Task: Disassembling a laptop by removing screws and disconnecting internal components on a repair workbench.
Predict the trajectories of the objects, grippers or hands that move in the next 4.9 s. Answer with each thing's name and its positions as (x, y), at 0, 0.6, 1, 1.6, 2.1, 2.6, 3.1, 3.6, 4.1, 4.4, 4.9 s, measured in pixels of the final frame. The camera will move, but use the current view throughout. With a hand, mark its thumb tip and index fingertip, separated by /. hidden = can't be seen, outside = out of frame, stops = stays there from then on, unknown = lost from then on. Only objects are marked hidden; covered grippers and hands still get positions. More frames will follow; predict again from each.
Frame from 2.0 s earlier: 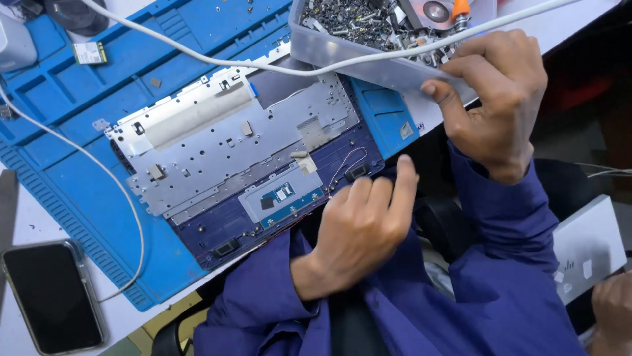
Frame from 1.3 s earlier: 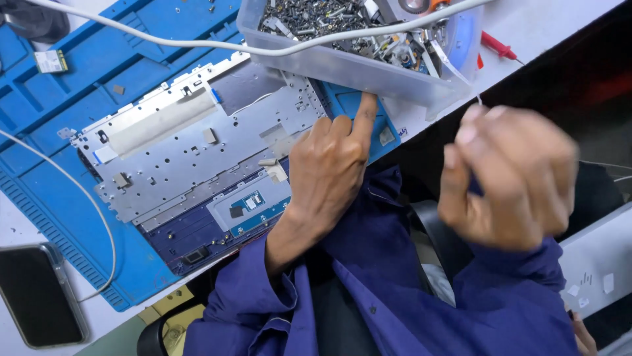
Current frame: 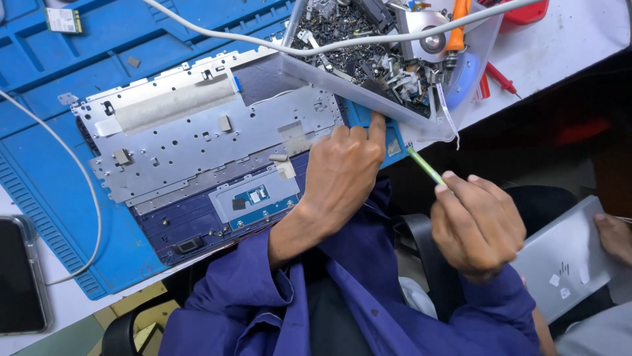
green precision screwdriver: (431, 171) (358, 252) (224, 241) (248, 220) (256, 222) (256, 216) (247, 192) (237, 180) (213, 184) (212, 186) (195, 197)
left hand: (359, 137)/(374, 110) (276, 230)/(276, 214) (220, 221)/(222, 210) (219, 221)/(218, 208) (225, 220)/(222, 209) (230, 218)/(226, 208) (211, 217)/(202, 200) (205, 198)/(212, 190) stops
right hand: (453, 184)/(437, 190) (379, 252)/(387, 236) (211, 254)/(204, 231) (227, 237)/(226, 222) (233, 237)/(233, 222) (237, 234)/(227, 215) (240, 208)/(245, 170) (237, 183)/(231, 157) (228, 191)/(192, 173) (227, 190)/(190, 173) (212, 202)/(169, 187)

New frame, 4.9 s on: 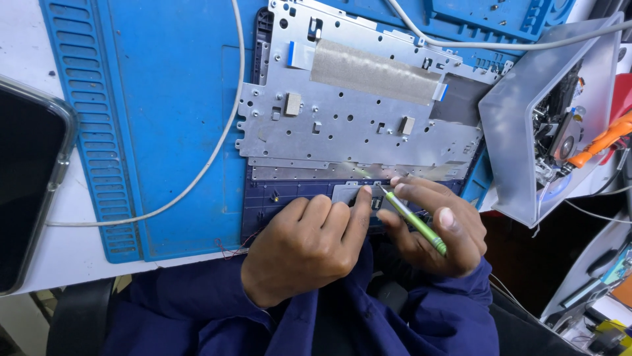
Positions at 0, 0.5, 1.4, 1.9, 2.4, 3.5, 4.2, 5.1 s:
green precision screwdriver: (415, 222) (422, 213) (422, 208) (567, 281) hidden (494, 88) (597, 288) outside
left hand: (358, 203)/(365, 192) (360, 203)/(367, 191) (359, 201)/(366, 193) (369, 212)/(372, 201) (383, 227)/(382, 200) (392, 244)/(341, 260) (378, 236)/(343, 243) (607, 235)/(592, 230)
right hand: (381, 214)/(446, 219) (428, 231)/(456, 206) (424, 212)/(434, 213) (581, 290)/(532, 254) (484, 211)/(494, 197) (552, 42)/(556, 13) (600, 246)/(619, 236) outside

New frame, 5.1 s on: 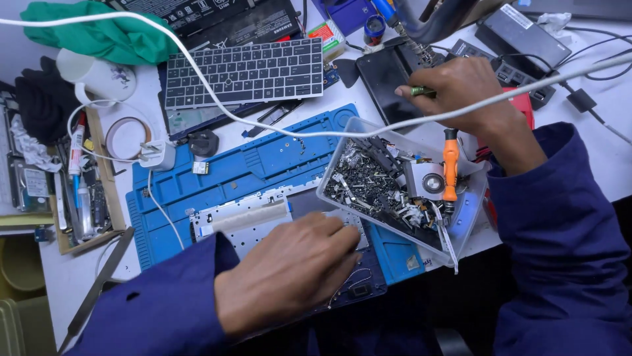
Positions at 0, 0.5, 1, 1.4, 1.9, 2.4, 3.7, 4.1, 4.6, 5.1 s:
clear plastic tub of screws and parts: (400, 190) (410, 187) (407, 188) (355, 181) (268, 222) (275, 224) stops
green precision screwdriver: (419, 91) (423, 91) (425, 89) (466, 68) (340, 332) (226, 213) (245, 190) (252, 183) (252, 184) (262, 184)
black smartphone in clear case: (100, 318) (100, 318) (100, 318) (100, 318) (100, 318) (100, 318) (104, 316) (120, 314) (106, 298) (102, 268)
left hand: (359, 256)/(342, 257) (343, 182)/(349, 190) (367, 207)/(358, 215) (312, 222)/(306, 232) (232, 257)/(228, 266) (213, 238)/(204, 246) (122, 327)/(76, 288) (139, 331)/(91, 303) (121, 304)/(69, 287) (120, 279)/(69, 256)
right hand: (401, 89)/(428, 96) (406, 86)/(441, 96) (406, 85)/(433, 92) (436, 68)/(455, 66) (322, 322)/(318, 285) (219, 226)/(218, 214) (250, 206)/(232, 192) (257, 195)/(239, 189) (253, 193)/(239, 190) (269, 195)/(248, 192)

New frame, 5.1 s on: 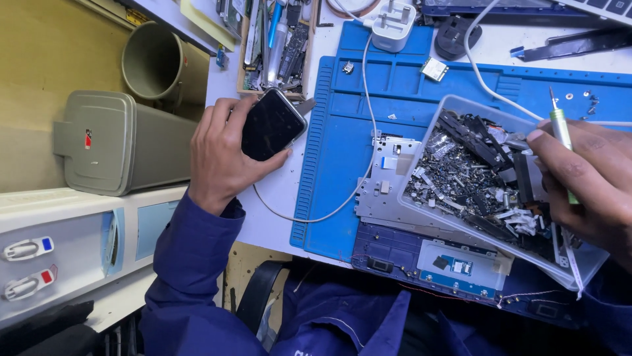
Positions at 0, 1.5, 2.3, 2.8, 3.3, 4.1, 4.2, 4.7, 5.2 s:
green precision screwdriver: (563, 138) outside (605, 116) (603, 117) stops
black smartphone in clear case: (269, 127) (247, 144) stops
left hand: (287, 149)/(256, 99) (441, 181)/(431, 196) (439, 150)/(430, 171) (431, 152)/(425, 178) (450, 142)/(441, 172) (429, 165)/(429, 183) (429, 153)/(429, 177) (426, 154)/(418, 182) (430, 155)/(419, 181)
right hand: (554, 155)/(532, 137) (614, 112)/(602, 100) (582, 117)/(573, 110) (581, 120)/(570, 112) (580, 119)/(569, 110) stops

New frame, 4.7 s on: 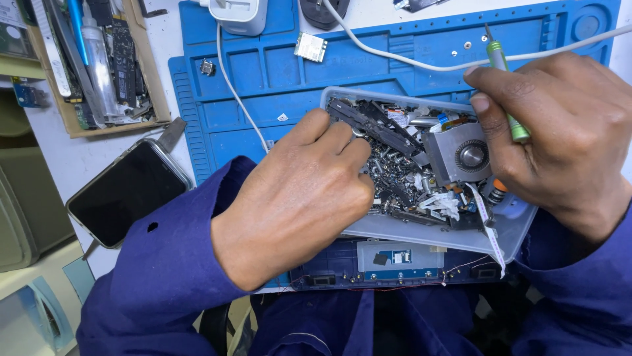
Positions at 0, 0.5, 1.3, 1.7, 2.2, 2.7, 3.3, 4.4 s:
left hand: (331, 167)/(328, 208) (336, 166)/(329, 205) (326, 152)/(319, 202) (336, 144)/(333, 188) (354, 149)/(348, 175) (338, 158)/(334, 196) (343, 163)/(333, 209) (353, 154)/(348, 181)

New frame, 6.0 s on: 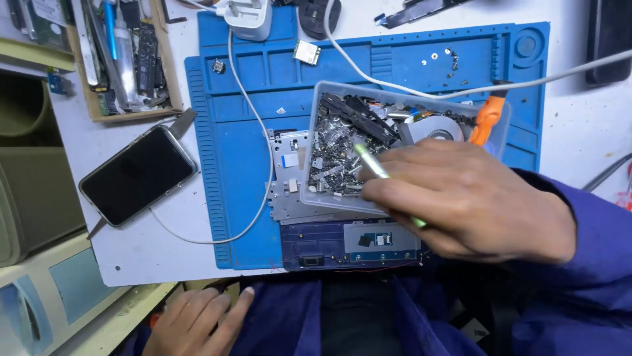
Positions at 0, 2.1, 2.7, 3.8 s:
green precision screwdriver: (385, 180) (349, 140) (423, 251) (384, 280)
right hand: (398, 200)/(370, 191) (334, 140)/(334, 140) (407, 256)/(401, 230) (376, 288)/(372, 270)

